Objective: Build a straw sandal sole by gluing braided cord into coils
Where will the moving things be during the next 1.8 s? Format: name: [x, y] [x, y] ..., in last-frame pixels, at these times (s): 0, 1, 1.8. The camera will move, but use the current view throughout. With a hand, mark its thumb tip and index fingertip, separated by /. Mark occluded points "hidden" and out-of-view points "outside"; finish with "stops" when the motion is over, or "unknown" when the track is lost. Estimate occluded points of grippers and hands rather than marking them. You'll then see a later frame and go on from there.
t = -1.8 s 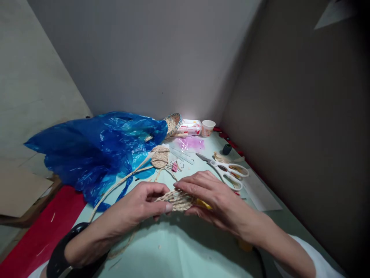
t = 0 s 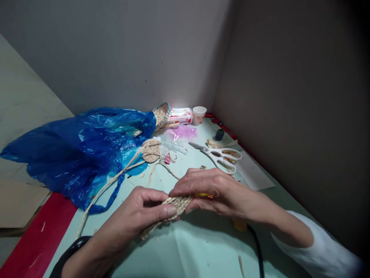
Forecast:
coiled straw sole: [171, 210] [168, 201] [174, 221]
left hand: [181, 208]/[178, 220] [177, 190]/[182, 190] [180, 195]/[182, 199]
right hand: [185, 212]/[170, 201] [188, 174]/[187, 174] [180, 190]/[177, 186]

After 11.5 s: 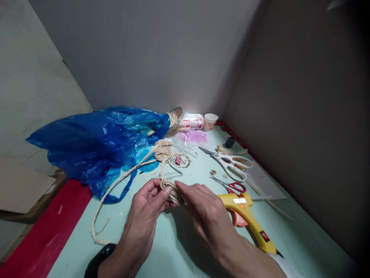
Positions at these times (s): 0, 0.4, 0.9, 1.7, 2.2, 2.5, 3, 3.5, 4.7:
coiled straw sole: [175, 194] [177, 196] [175, 196] [178, 190] [192, 177] [192, 179] [192, 188] [193, 200] [187, 188]
braided straw cord: [168, 161] [168, 161] [168, 161] [168, 161] [155, 199] [184, 153] stops
left hand: [176, 185]/[170, 187] [179, 189]/[174, 187] [172, 187]/[171, 189] [166, 176]/[176, 178] [130, 159]/[128, 162] [171, 169]/[176, 181] [185, 168]/[180, 170] [189, 176]/[183, 180] [182, 171]/[180, 172]
right hand: [187, 201]/[174, 187] [187, 198]/[175, 195] [178, 206]/[173, 197] [185, 201]/[179, 193] [196, 186]/[193, 172] [195, 189]/[193, 172] [196, 181]/[189, 174] [191, 190]/[188, 211] [188, 196]/[197, 207]

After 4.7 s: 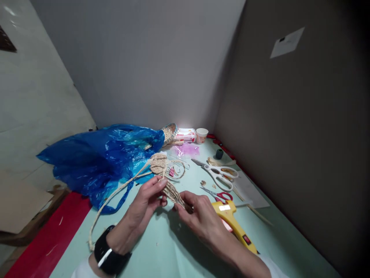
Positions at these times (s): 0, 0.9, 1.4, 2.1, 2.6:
coiled straw sole: [175, 195] [193, 188] [199, 185] [197, 183] [195, 185]
braided straw cord: [171, 164] [150, 204] [149, 206] [174, 176] [174, 176]
left hand: [169, 180]/[168, 182] [168, 152]/[159, 157] [143, 164]/[138, 164] [178, 182]/[165, 195] [172, 175]/[172, 179]
right hand: [175, 203]/[183, 214] [187, 183]/[183, 187] [196, 180]/[192, 180] [197, 174]/[190, 182] [195, 180]/[187, 185]

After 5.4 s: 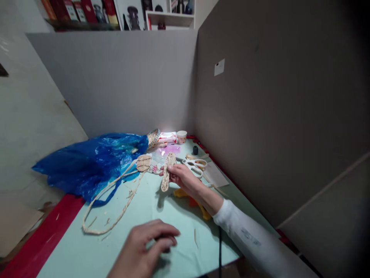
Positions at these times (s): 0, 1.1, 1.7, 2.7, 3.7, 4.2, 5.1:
coiled straw sole: [168, 171] [155, 183] [156, 186] [158, 189] [153, 187] [149, 191] [148, 200]
braided straw cord: [128, 202] [128, 202] [128, 202] [144, 165] [148, 166] stops
left hand: [175, 236]/[181, 235] [157, 179]/[162, 178] [157, 181]/[161, 185] [157, 186]/[159, 191] [155, 182]/[156, 189] [156, 180]/[155, 184] [158, 181]/[157, 188]
right hand: [164, 165]/[160, 162] [155, 177]/[153, 181] [158, 172]/[161, 179] [170, 169]/[164, 167] [169, 178]/[159, 179] [160, 180]/[155, 177] [160, 185]/[154, 181]

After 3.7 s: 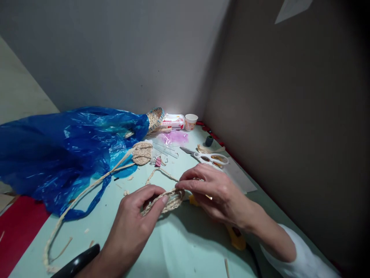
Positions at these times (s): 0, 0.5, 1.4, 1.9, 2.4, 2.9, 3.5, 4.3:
coiled straw sole: [166, 204] [161, 212] [160, 230] [163, 230] [163, 227] [166, 227] [166, 230] [173, 196]
left hand: [168, 195]/[169, 203] [171, 191]/[167, 196] [174, 193]/[171, 203] [176, 194]/[170, 203] [172, 191]/[170, 196] [165, 179]/[167, 194] [173, 191]/[169, 204] [176, 196]/[175, 205]
right hand: [192, 190]/[176, 191] [180, 195]/[169, 187] [179, 203]/[168, 193] [176, 201]/[164, 192] [175, 194]/[163, 184] [176, 196]/[165, 187] [174, 196]/[164, 188] [191, 174]/[184, 175]

